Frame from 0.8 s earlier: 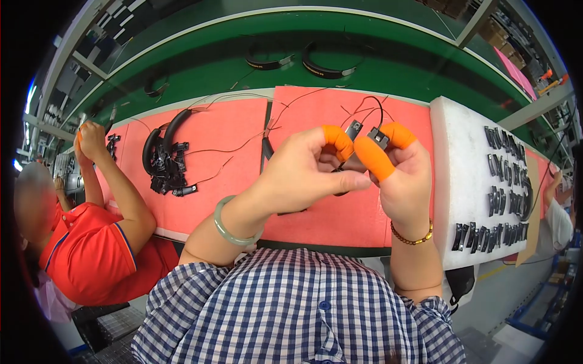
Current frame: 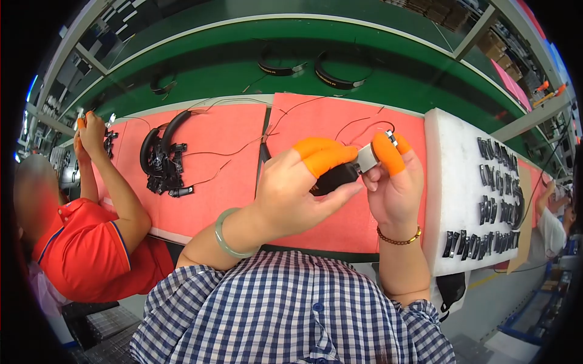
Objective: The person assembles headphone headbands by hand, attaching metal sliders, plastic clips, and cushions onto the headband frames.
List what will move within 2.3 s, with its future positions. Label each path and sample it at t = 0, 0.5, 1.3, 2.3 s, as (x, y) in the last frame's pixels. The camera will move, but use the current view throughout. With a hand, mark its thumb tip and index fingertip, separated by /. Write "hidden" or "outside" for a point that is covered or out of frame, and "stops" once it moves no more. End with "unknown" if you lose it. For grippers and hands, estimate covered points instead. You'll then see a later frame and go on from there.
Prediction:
black padded headband with metal sliders and wires: (332, 178) (301, 189) (301, 198) (324, 170)
left hand: (351, 185)/(346, 151) (320, 128)/(341, 145) (342, 167)/(337, 149) (348, 188)/(341, 154)
right hand: (385, 142)/(377, 135) (354, 137)/(352, 125) (351, 150)/(355, 142) (369, 157)/(363, 131)

